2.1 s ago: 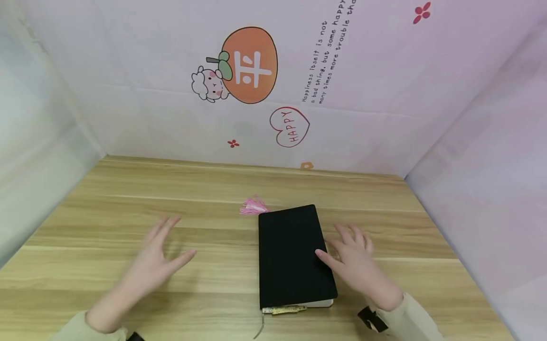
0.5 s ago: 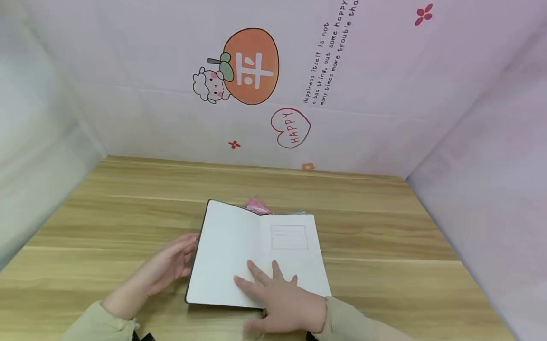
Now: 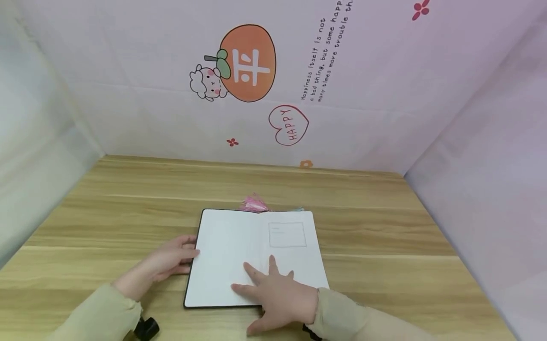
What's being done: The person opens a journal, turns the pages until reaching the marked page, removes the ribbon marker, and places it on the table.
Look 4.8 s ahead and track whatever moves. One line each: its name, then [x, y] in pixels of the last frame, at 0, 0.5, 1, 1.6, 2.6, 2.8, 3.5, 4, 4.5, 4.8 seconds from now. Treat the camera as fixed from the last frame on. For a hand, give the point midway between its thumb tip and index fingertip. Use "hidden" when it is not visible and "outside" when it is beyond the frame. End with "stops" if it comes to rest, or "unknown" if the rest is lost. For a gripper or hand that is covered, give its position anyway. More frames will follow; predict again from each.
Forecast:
right hand: [243, 310] [280, 253] [308, 221] [314, 220] [260, 247] [254, 262] [249, 286] [271, 257] [308, 218] [308, 220]

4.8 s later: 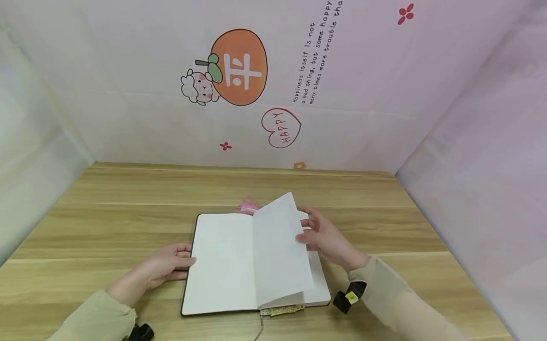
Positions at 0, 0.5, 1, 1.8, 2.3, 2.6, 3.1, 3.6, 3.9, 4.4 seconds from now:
right hand: [303, 221] [275, 229] [244, 271] [258, 275] [286, 234] [292, 229] [292, 229] [300, 235] [305, 239] [302, 229]

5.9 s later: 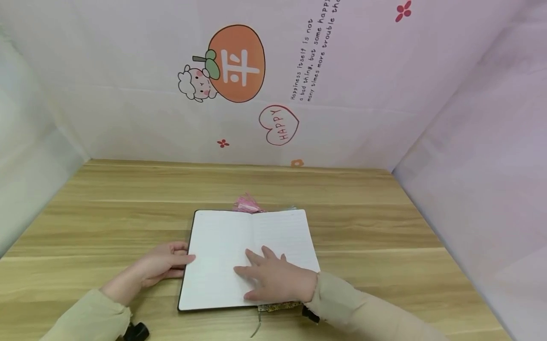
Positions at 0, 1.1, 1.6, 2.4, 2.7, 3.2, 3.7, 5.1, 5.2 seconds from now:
right hand: [245, 284] [288, 224] [289, 226] [293, 232] [296, 236] [299, 226] [289, 214] [248, 290] [251, 286]

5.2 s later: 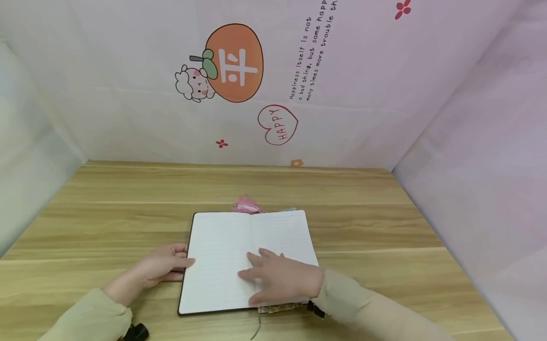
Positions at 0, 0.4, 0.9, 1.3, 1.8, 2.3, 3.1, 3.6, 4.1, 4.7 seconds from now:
right hand: [250, 288] [277, 253] [287, 228] [289, 225] [289, 229] [293, 242] [289, 224] [254, 260] [245, 287] [250, 285]

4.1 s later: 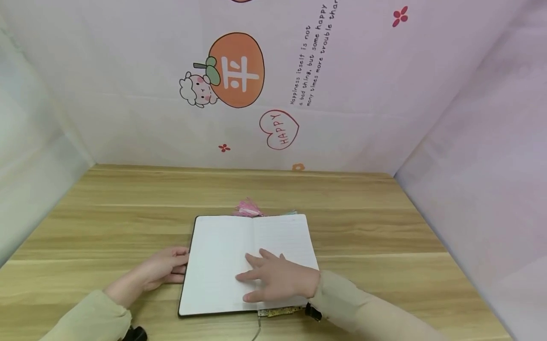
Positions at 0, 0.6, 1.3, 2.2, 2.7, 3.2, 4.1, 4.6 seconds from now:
right hand: [245, 289] [250, 287] [283, 239] [292, 231] [292, 234] [294, 237] [307, 240] [310, 231]

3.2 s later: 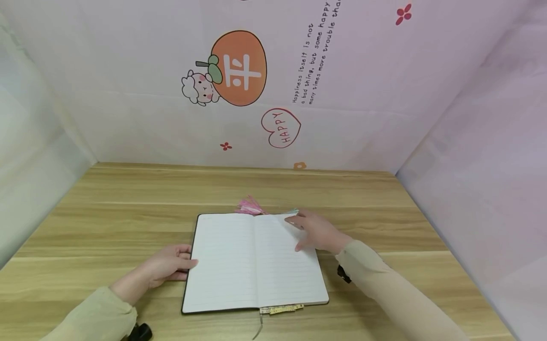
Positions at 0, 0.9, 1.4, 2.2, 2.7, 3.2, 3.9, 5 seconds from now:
right hand: [295, 235] [309, 238] [312, 230] [261, 251] [247, 273] [245, 287] [283, 244] [296, 231]

